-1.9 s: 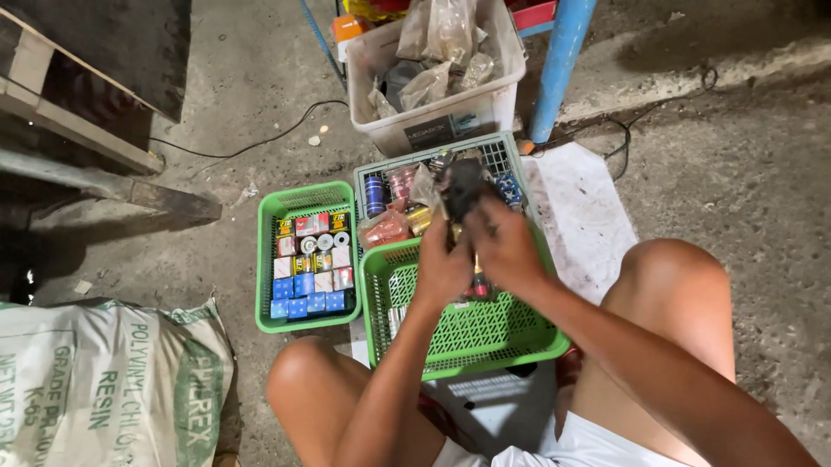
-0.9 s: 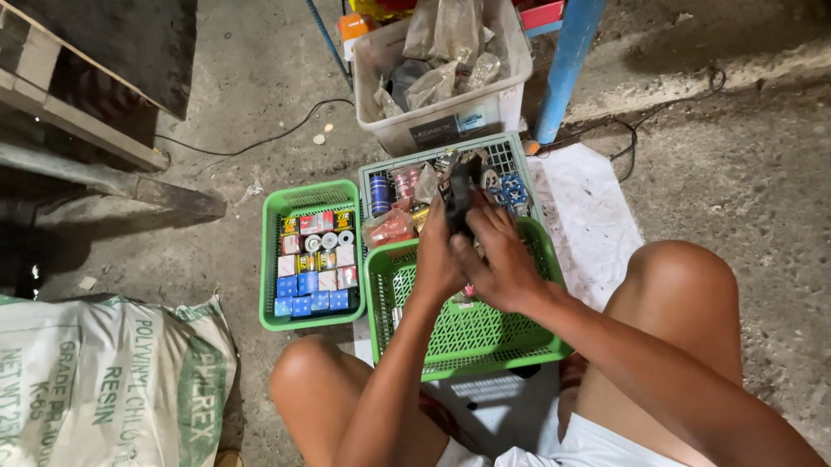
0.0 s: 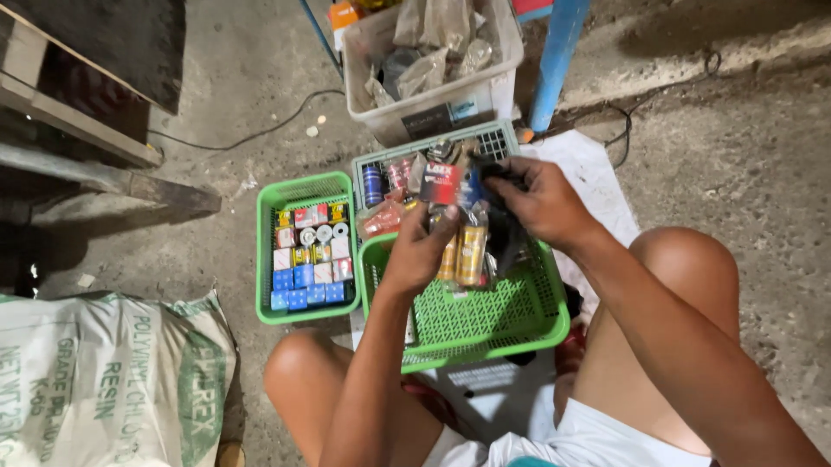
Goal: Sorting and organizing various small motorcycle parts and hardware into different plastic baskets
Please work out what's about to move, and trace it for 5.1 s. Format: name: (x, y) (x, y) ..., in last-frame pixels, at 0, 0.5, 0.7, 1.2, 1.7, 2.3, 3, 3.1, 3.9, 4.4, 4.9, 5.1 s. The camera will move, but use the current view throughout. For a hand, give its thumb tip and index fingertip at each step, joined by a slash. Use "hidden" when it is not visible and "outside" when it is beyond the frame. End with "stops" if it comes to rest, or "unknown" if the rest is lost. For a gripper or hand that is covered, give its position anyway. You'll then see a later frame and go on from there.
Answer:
black cloth rag: (503, 221) (475, 213) (471, 209) (471, 213) (491, 227) (459, 236) (480, 249) (478, 248) (482, 219) (452, 205) (451, 210) (487, 213)
LAZX packet of gold parts: (457, 223) (473, 258) (456, 250) (462, 259) (423, 214) (427, 195) (442, 199) (436, 192) (426, 209) (437, 189) (437, 188) (436, 198)
left hand: (454, 213)/(461, 212) (471, 245)/(473, 252) (449, 226)/(449, 228) (462, 242)/(461, 245) (405, 190)/(417, 202) (418, 191)/(426, 206) (465, 212)/(453, 196) (455, 206)/(447, 198) (413, 194)/(433, 187) (463, 230)/(451, 185) (461, 234)/(460, 207) (459, 220)/(445, 202)
right hand: (490, 187)/(480, 181) (480, 227)/(468, 204) (480, 228)/(470, 204) (472, 224)/(466, 216) (518, 195)/(513, 205) (432, 229)/(447, 243) (471, 189)/(467, 231) (457, 205)/(453, 223) (523, 177)/(476, 183) (455, 216)/(446, 186) (451, 224)/(434, 197) (502, 168)/(496, 191)

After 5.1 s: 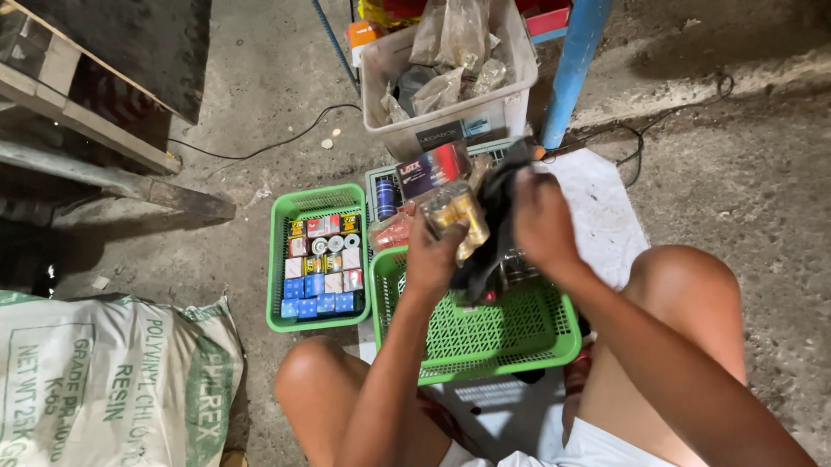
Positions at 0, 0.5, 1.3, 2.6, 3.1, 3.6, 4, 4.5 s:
black cloth rag: (496, 218) (453, 200) (496, 205) (469, 215) (493, 197) (477, 220) (463, 228) (463, 222)
LAZX packet of gold parts: (445, 201) (437, 187) (470, 216) (464, 189) (460, 204) (475, 203) (475, 206) (471, 198)
left hand: (468, 223)/(455, 205) (466, 226)/(448, 201) (481, 244)/(474, 225) (473, 233)/(466, 209) (478, 235)/(469, 210) (477, 246)/(470, 217) (472, 238)/(472, 227) (463, 244)/(471, 231)
right hand: (513, 173)/(506, 196) (501, 203)/(468, 197) (498, 224)/(496, 222) (473, 230)/(472, 204) (491, 200)/(482, 212) (474, 229)/(468, 229) (465, 236)/(456, 232) (471, 232)/(468, 219)

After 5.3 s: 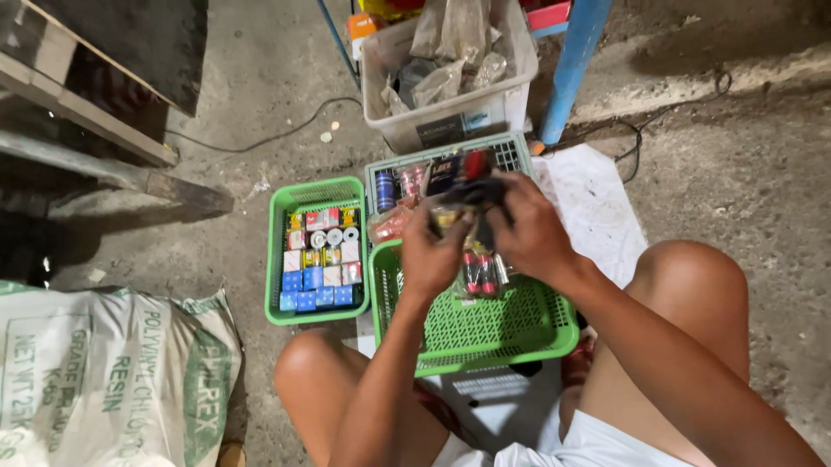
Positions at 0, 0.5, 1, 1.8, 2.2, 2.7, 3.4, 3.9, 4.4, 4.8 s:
black cloth rag: (480, 201) (493, 202) (498, 214) (478, 233) (483, 247) (482, 243) (469, 234) (468, 251) (482, 215) (461, 229)
LAZX packet of gold parts: (454, 195) (440, 191) (456, 189) (424, 185) (446, 187) (453, 195) (424, 201) (431, 199) (442, 187) (434, 200)
left hand: (466, 220)/(459, 208) (454, 203)/(445, 197) (478, 218)/(465, 204) (443, 194)/(438, 198) (465, 206)/(455, 205) (471, 215)/(458, 210) (410, 189)/(424, 198) (429, 196)/(436, 209) (436, 199)/(436, 193) (439, 213)/(479, 210)
right hand: (491, 208)/(488, 196) (528, 201)/(489, 217) (490, 203)/(484, 202) (472, 212)/(472, 215) (482, 204)/(475, 206) (488, 207)/(482, 207) (463, 215)/(475, 192) (450, 238)/(460, 204) (490, 219)/(470, 228) (469, 243)/(453, 203)

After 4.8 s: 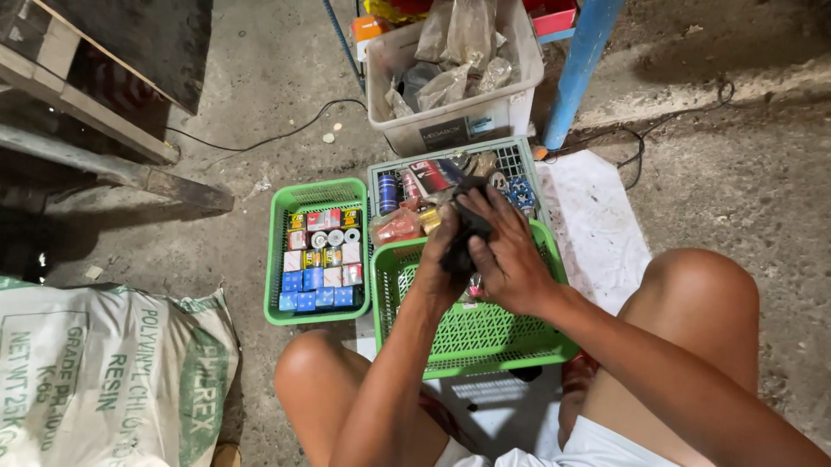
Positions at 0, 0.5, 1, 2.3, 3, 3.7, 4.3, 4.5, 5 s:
black cloth rag: (466, 227) (530, 193) (527, 183) (545, 195) (486, 188) (499, 186) (519, 189) (506, 188) (523, 188)
LAZX packet of gold parts: (439, 197) (460, 214) (483, 231) (485, 265) (488, 274) stops
LAZX packet of gold parts: hidden hidden (437, 212) (437, 212) (444, 211) (449, 210) (483, 177) (487, 183) (516, 211)
left hand: (444, 211)/(484, 209) (475, 217)/(469, 206) (492, 240)/(487, 218) (474, 255)/(464, 259) (446, 214)/(439, 214) (450, 230)/(446, 215) (464, 208)/(454, 159) (477, 224)/(457, 177) (510, 237)/(498, 228)
right hand: (473, 242)/(459, 201) (577, 167)/(550, 157) (510, 188)/(510, 184) (541, 154)/(539, 165) (490, 171)/(483, 171) (506, 159)/(500, 167) (532, 169)/(515, 165) (502, 194)/(504, 175) (523, 207)/(513, 176)

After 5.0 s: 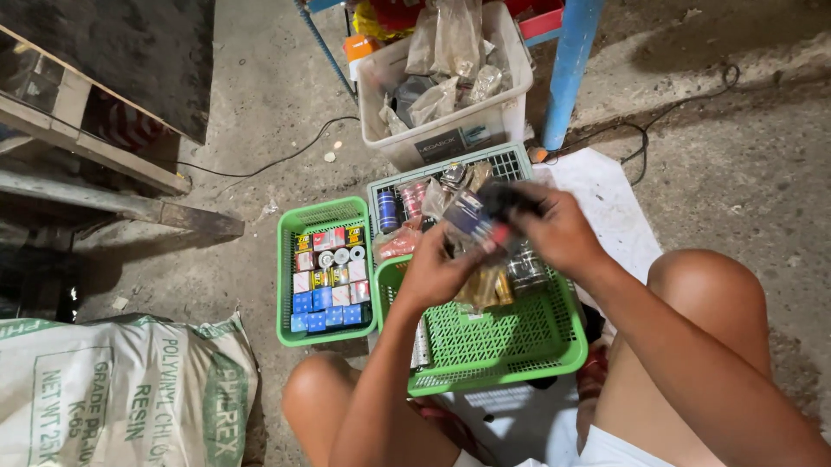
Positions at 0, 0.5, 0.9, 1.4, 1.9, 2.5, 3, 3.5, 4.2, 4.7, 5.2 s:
black cloth rag: (506, 201) (510, 197) (474, 211) (511, 182) (465, 247) (458, 233) (512, 226) (485, 219) (525, 199) (483, 204) (475, 213)
LAZX packet of gold parts: (476, 244) (445, 246) (430, 246) (433, 260) (449, 290) (438, 271) (420, 243) (453, 259) (437, 225) (454, 234) (454, 206)
left hand: (495, 253)/(484, 244) (449, 219)/(448, 235) (439, 226)/(440, 239) (444, 240)/(440, 250) (461, 269)/(465, 269) (449, 243)/(449, 249) (415, 216)/(413, 229) (478, 236)/(445, 212) (466, 239)/(452, 220) (491, 257)/(474, 221) (492, 268)/(483, 212)
right hand: (508, 219)/(495, 190) (478, 249)/(468, 223) (464, 254)/(460, 226) (539, 196)/(514, 214) (475, 241)/(458, 225) (467, 251)/(447, 221) (567, 157)/(545, 163) (485, 210)/(466, 221) (581, 159)/(545, 152) (489, 230)/(486, 174) (466, 232)/(474, 205)

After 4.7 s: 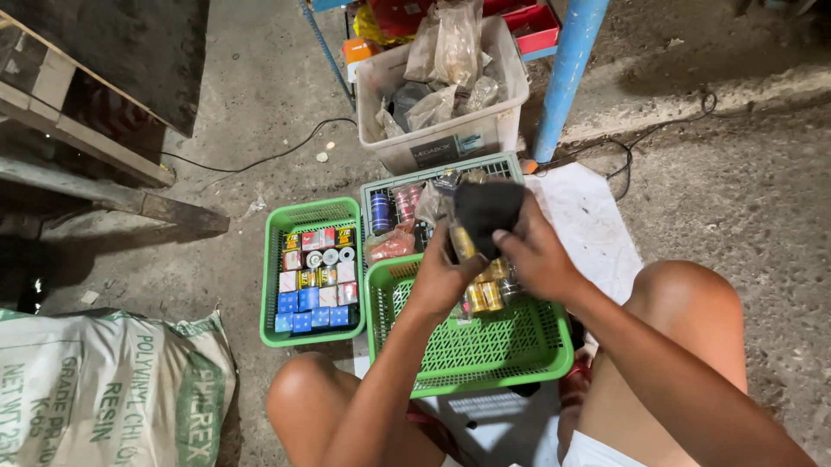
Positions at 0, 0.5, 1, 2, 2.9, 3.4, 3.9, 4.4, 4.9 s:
black cloth rag: (487, 211) (476, 221) (523, 203) (531, 155) (490, 217) (528, 202) (476, 245) (513, 237) (507, 242)
LAZX packet of gold parts: (464, 236) (468, 208) (481, 220) (461, 217) (454, 210) (448, 216) (456, 208) (468, 230) (471, 232)
left hand: (490, 264)/(475, 228) (490, 276)/(486, 220) (485, 234)/(478, 231) (481, 252)/(462, 206) (472, 254)/(462, 212) (466, 251)/(446, 211) (466, 254)/(455, 215) (482, 271)/(464, 223) (484, 277)/(467, 229)
right hand: (492, 237)/(492, 181) (466, 238)/(475, 213) (511, 202)/(499, 205) (492, 218)/(487, 195) (483, 226)/(477, 205) (555, 157)/(549, 185) (478, 241)/(478, 220) (496, 222)/(493, 214) (495, 231)/(492, 216)

